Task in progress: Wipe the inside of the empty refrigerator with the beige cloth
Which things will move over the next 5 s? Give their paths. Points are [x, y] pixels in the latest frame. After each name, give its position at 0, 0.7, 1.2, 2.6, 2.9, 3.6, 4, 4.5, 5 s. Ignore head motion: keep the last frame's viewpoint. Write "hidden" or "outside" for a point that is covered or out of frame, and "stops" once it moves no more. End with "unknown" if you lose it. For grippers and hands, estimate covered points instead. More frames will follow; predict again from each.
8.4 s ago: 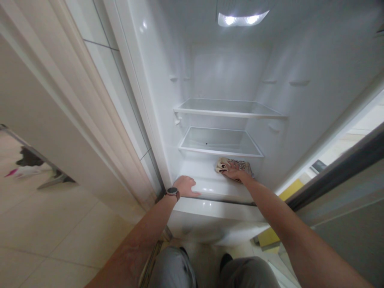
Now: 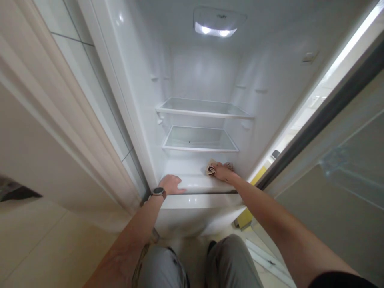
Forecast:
beige patterned cloth: hidden [195, 174] [212, 168] hidden [174, 140] [228, 163] [205, 168] [211, 146] [218, 142]

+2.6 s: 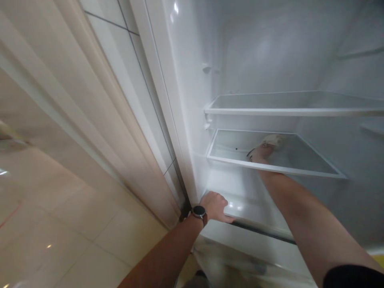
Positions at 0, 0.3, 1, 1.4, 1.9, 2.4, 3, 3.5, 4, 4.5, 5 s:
beige patterned cloth: hidden [218, 145] [308, 190] [276, 202] [284, 162] [291, 154] [278, 138] [277, 138] [276, 138] [275, 139] [276, 152]

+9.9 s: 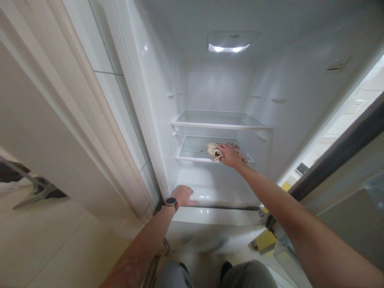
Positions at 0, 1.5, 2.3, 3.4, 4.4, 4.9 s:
beige patterned cloth: [223, 152] hidden [210, 141] [193, 153] [192, 139] [200, 139]

